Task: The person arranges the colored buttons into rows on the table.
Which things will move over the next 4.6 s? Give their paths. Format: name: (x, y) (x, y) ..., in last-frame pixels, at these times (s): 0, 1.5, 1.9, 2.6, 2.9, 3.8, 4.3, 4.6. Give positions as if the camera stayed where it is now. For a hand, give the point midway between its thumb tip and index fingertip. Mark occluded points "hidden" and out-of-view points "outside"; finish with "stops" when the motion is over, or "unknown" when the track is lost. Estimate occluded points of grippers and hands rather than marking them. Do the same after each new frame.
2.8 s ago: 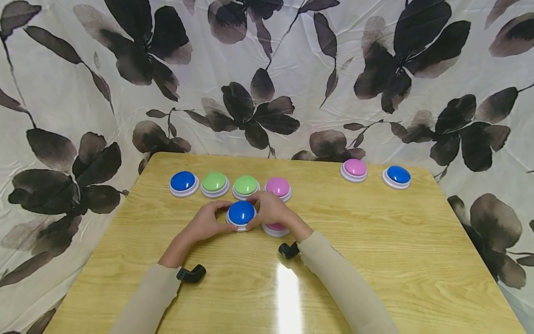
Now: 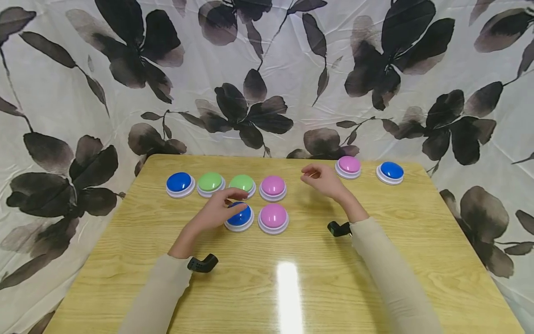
pink dome button with white base: (349, 166) (348, 165) (348, 166) (348, 167) (347, 168) (342, 185) (337, 194) (330, 201)
left hand: (240, 199) (303, 208) (313, 209) (320, 207) (321, 204) (317, 200) (315, 198) (310, 203)
right hand: (293, 175) (345, 168) (342, 168) (339, 168) (340, 168) (335, 185) (330, 195) (322, 202)

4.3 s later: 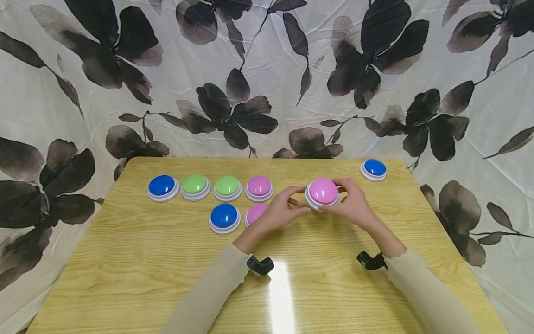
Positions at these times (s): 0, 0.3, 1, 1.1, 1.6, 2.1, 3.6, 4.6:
pink dome button with white base: (322, 193) (315, 200) (288, 215) (282, 217) (250, 216) (220, 212) (186, 213) (187, 216)
left hand: (301, 197) (296, 203) (275, 215) (270, 216) (240, 217) (210, 214) (178, 213) (180, 217)
right hand: (315, 194) (307, 202) (281, 216) (276, 218) (244, 218) (217, 213) (184, 212) (187, 213)

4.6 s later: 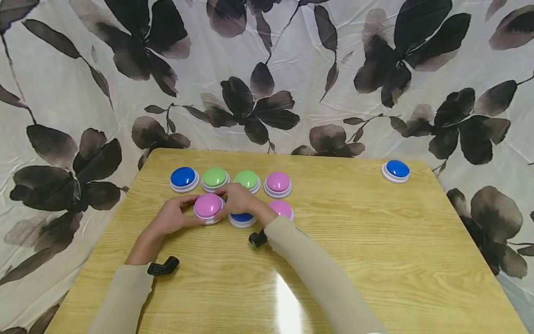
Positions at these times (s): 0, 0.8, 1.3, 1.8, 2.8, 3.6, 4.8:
left hand: (200, 208) (199, 208) (200, 208) (199, 209) (193, 197) (241, 202) (281, 204)
right hand: (206, 205) (207, 206) (207, 206) (207, 206) (259, 177) (318, 169) (384, 159)

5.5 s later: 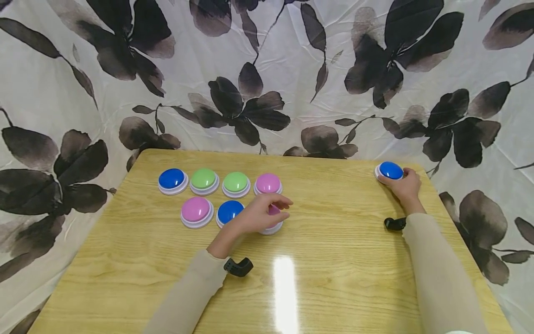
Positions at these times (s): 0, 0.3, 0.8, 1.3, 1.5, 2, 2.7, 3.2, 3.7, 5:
blue dome button with white base: (390, 172) (390, 172) (385, 174) (375, 180) (369, 184) (355, 193) (346, 205) (347, 208) (342, 212) (289, 213)
left hand: (282, 209) (287, 209) (295, 208) (304, 207) (307, 206) (315, 205) (320, 202) (325, 204) (326, 209) (277, 211)
right hand: (383, 171) (381, 172) (376, 173) (366, 179) (359, 183) (345, 191) (336, 203) (336, 206) (331, 209) (283, 212)

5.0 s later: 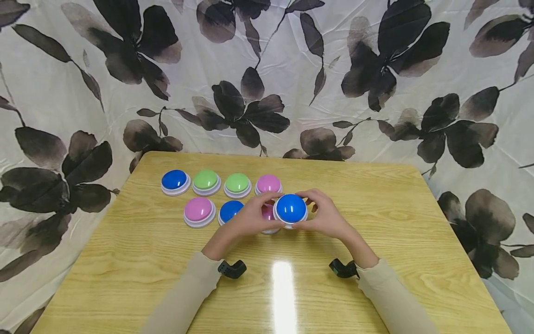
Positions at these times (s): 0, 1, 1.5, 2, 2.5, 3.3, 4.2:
blue dome button with white base: (290, 210) (229, 209) (205, 209) (184, 208) (171, 205) (164, 208) (164, 207)
left hand: (278, 209) (219, 210) (195, 209) (174, 209) (160, 207) (154, 208) (154, 208)
right hand: (284, 210) (225, 209) (202, 208) (183, 207) (169, 204) (164, 205) (164, 204)

